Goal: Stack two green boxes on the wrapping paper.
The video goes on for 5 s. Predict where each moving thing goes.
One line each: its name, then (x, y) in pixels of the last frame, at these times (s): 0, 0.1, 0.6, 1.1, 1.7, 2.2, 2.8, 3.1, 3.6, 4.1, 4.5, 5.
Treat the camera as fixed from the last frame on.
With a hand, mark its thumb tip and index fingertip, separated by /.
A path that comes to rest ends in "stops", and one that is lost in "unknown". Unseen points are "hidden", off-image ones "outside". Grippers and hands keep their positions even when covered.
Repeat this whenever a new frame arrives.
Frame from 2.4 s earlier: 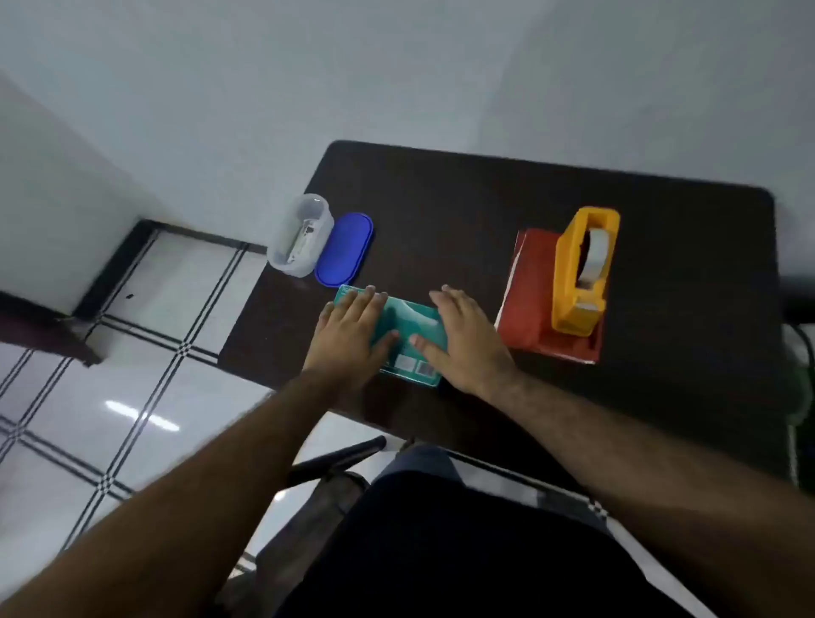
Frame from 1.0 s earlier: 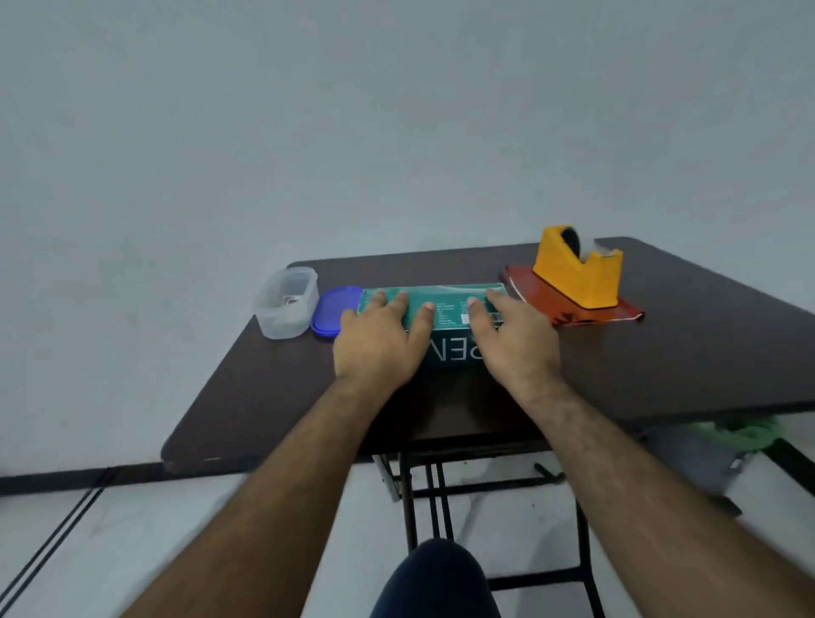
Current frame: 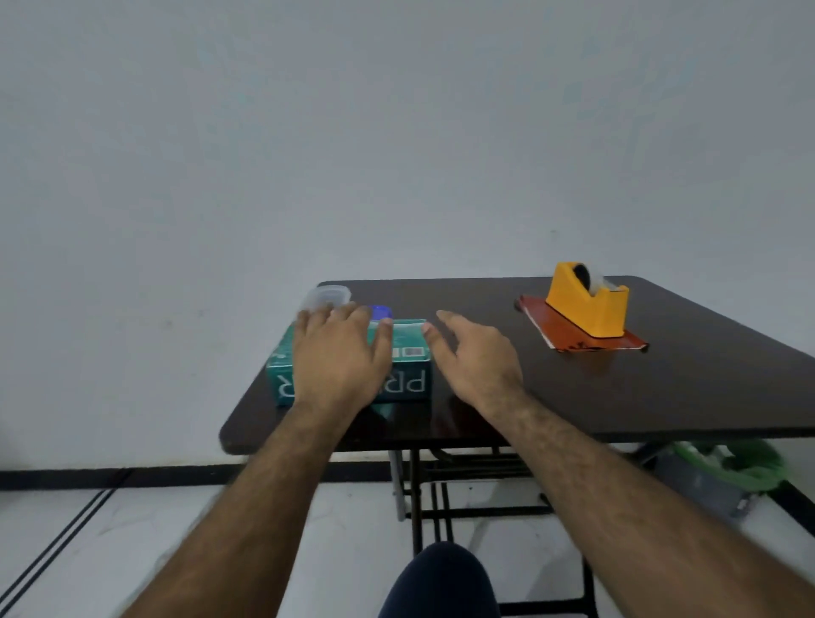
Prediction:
red and silver wrapping paper: (576, 329) (576, 329) (559, 327) (556, 323) (540, 315) (550, 322) (515, 282) (518, 296) (526, 306) (504, 321) (498, 334) (512, 358)
yellow tape dispenser: (587, 301) (587, 301) (583, 298) (583, 299) (614, 280) stops
left hand: (383, 321)/(365, 317) (444, 316)/(427, 319) (559, 324)/(543, 329) (599, 348)/(555, 335) (533, 321)/(524, 323) (545, 260)/(535, 268) (513, 197)/(496, 214) (489, 219)/(476, 200) (495, 268)/(513, 255) (457, 248)/(471, 203) (508, 330)/(491, 315) (494, 363)/(502, 336)
right hand: (427, 320)/(444, 306) (470, 305)/(482, 300) (585, 298)/(630, 276) (588, 300)/(616, 297) (618, 288)/(644, 285) (611, 299)/(640, 299) (580, 267)/(592, 243) (597, 285)/(601, 272) (599, 302)/(611, 297) (591, 353)/(589, 339) (571, 348)/(575, 335) (534, 348)/(532, 328)

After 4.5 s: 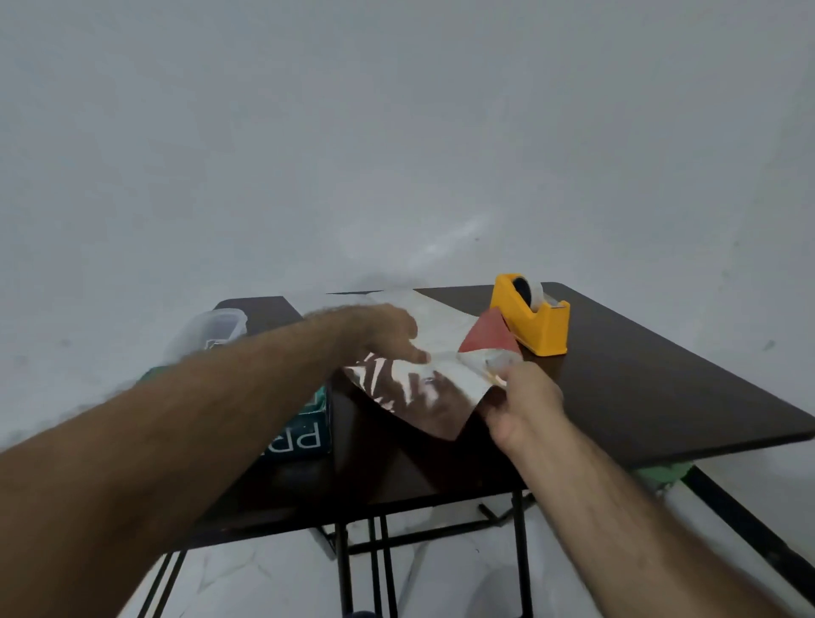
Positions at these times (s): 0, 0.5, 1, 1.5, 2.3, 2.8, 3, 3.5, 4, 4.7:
green Premier box: (295, 427) (295, 427) (295, 427) (216, 435) (391, 315) (420, 342) (419, 343) stops
red and silver wrapping paper: (418, 357) (433, 384) (444, 376) (439, 372) (428, 376) (438, 386) (429, 393) stops
left hand: (425, 356)/(409, 337) (409, 396)/(420, 361) (399, 360)/(408, 338) (295, 414)/(307, 350) (435, 316)/(430, 259) (461, 351)/(453, 302) (467, 346)/(450, 290) (391, 345)/(370, 310) (357, 286)/(358, 293) (395, 315)/(395, 297)
right hand: (489, 377)/(492, 362) (449, 380)/(448, 354) (413, 393)/(429, 368) (377, 417)/(385, 394) (392, 404)/(399, 380) (399, 426)/(409, 411) (410, 400)/(420, 389) (466, 287)/(462, 287) (454, 282)/(446, 286) (462, 276)/(445, 303)

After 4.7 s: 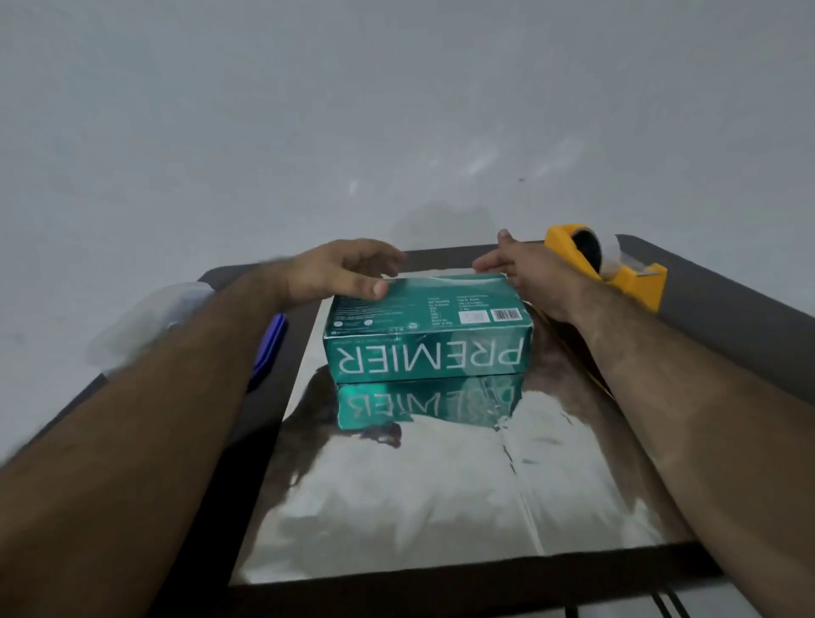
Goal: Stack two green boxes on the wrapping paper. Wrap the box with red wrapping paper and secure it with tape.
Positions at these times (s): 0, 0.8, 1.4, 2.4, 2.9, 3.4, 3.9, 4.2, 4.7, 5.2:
green Premier box: (428, 327) (434, 335) (435, 333) (435, 333) (435, 333) (432, 351) stops
red and silver wrapping paper: (443, 414) (449, 415) (443, 414) (439, 390) (439, 401) (420, 428) (404, 449) (392, 454) stops
left hand: (393, 295)/(403, 264) (427, 353)/(449, 276) (343, 273)/(336, 276) (338, 285)/(330, 262) (323, 293)/(328, 275) (325, 312)/(333, 295) (314, 320)/(327, 317) (387, 335)/(389, 293) (425, 353)/(422, 324) (438, 355)/(420, 312)
right hand: (499, 232)/(476, 271) (495, 301)/(496, 311) (489, 266)/(483, 265) (501, 270)/(501, 199) (532, 287)/(531, 183) (548, 331)/(509, 269) (476, 368)/(472, 326) (491, 352)/(472, 316) (497, 352)/(484, 325) (495, 350)/(482, 324)

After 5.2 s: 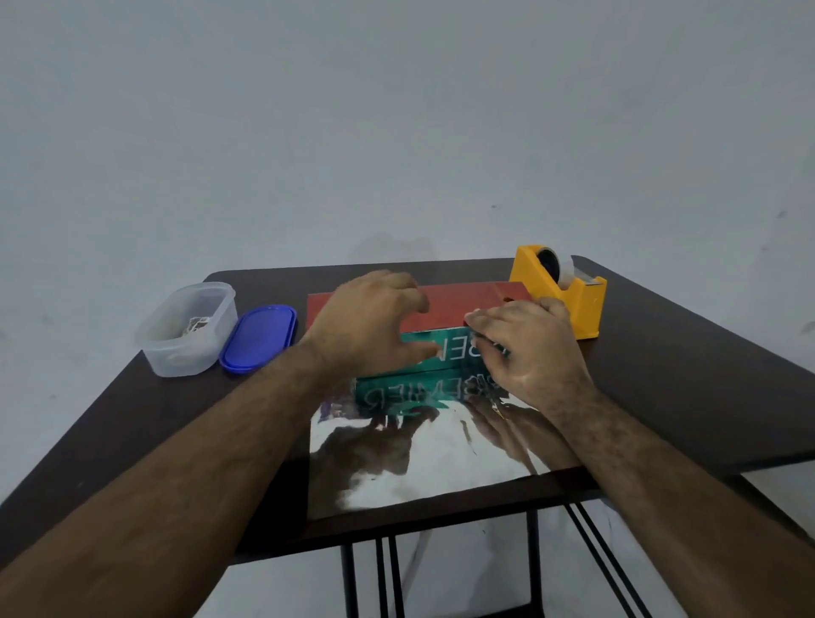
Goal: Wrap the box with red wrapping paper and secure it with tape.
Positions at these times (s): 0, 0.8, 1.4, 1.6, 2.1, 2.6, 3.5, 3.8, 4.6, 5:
green Premier box: (427, 338) (435, 340) (441, 337) (442, 336) (442, 335) (443, 333) (440, 331) (442, 331) (434, 334) (429, 338)
piece of clear tape: hidden hidden hidden hidden hidden hidden (596, 289) (597, 315) (493, 277) (448, 308)
left hand: (443, 338)/(426, 307) (448, 322)/(439, 317) (443, 331)/(436, 325) (441, 334)/(436, 327) (441, 334)/(434, 329) (440, 333)/(434, 324) (439, 328)/(432, 319) (439, 326)/(432, 318) (420, 325)/(431, 294) (419, 332)/(418, 299)
right hand: (482, 338)/(472, 318) (479, 340)/(477, 318) (581, 266)/(602, 271) (589, 273)/(598, 271) (583, 274)/(583, 276) (589, 276)/(587, 272) (594, 295)/(603, 299) (588, 316)/(599, 314) (490, 282)/(495, 276) (426, 304)/(470, 315)

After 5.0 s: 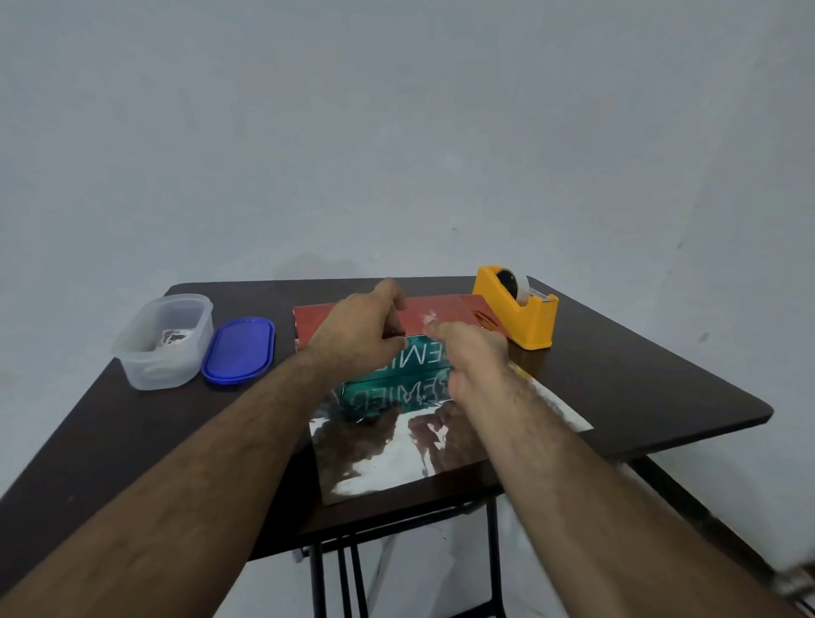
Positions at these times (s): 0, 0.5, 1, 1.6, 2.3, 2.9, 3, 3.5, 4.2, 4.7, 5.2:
piece of clear tape: (429, 320) (419, 328) (416, 335) (418, 336) (425, 335) (423, 335) (423, 334) hidden hidden hidden hidden
left hand: (403, 341)/(403, 311) (401, 340)/(399, 305) (400, 339)/(409, 312) (405, 333)/(421, 320) (406, 334)/(420, 322) (406, 337)/(416, 326) (406, 337)/(416, 325) (423, 339)/(418, 325) (430, 337)/(430, 334) (430, 337)/(431, 332) (423, 337)/(426, 323)
right hand: (411, 316)/(447, 326) (414, 329)/(424, 336) (423, 339)/(423, 339) (419, 342)/(419, 348) (438, 336)/(448, 340) (431, 331)/(438, 319) (427, 333)/(427, 311) (523, 277)/(529, 293) (547, 292)/(553, 300) (543, 299)/(552, 297) (545, 296)/(542, 296)

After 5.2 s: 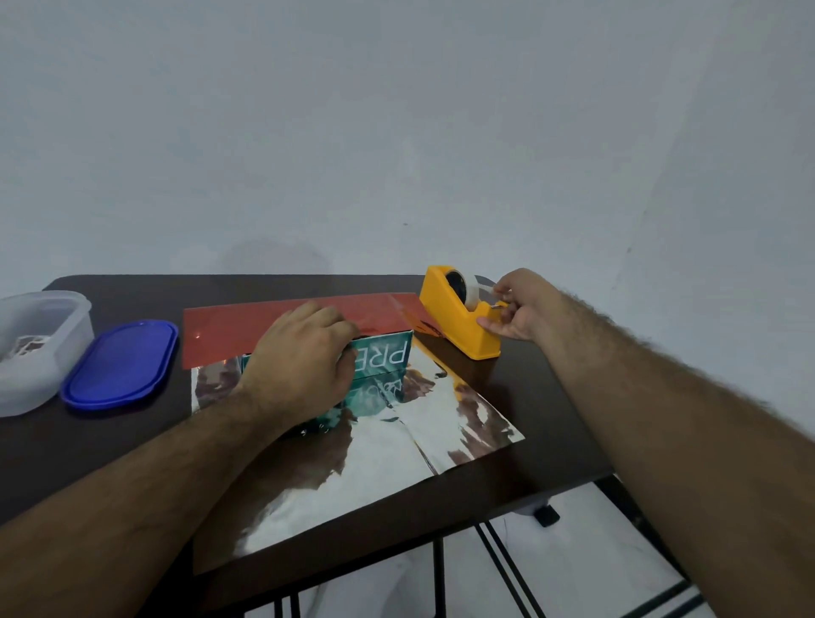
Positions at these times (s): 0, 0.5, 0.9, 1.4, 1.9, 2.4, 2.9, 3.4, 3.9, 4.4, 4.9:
green Premier box: (334, 349) (336, 349) (335, 349) (335, 350) (332, 353) (332, 353) (337, 349) (335, 346) (343, 351) stops
red and silver wrapping paper: (336, 408) (336, 409) (335, 409) (335, 410) (335, 405) (335, 405) (342, 402) (338, 398) (345, 399) (353, 396) (352, 395)
piece of clear tape: hidden (495, 305) (501, 357) (481, 304) (412, 314) (392, 320) (358, 288) (336, 300) (391, 329) (392, 335) (391, 340)
left hand: (350, 348)/(356, 331) (350, 348)/(355, 330) (350, 349)/(355, 329) (349, 347)/(356, 330) (370, 302)/(370, 299) (388, 325)/(370, 333) (345, 296)/(349, 303) (319, 304)/(324, 312) (380, 327)/(378, 332) (372, 336)/(376, 337) (371, 340)/(373, 342)
right hand: (492, 301)/(491, 300) (498, 314)/(499, 313) (500, 315)/(510, 319) (485, 306)/(485, 319) (412, 320)/(413, 313) (389, 332)/(392, 328) (416, 346)/(402, 312) (412, 345)/(404, 335) (412, 351)/(412, 335) (414, 349)/(409, 314) (413, 355)/(402, 337)

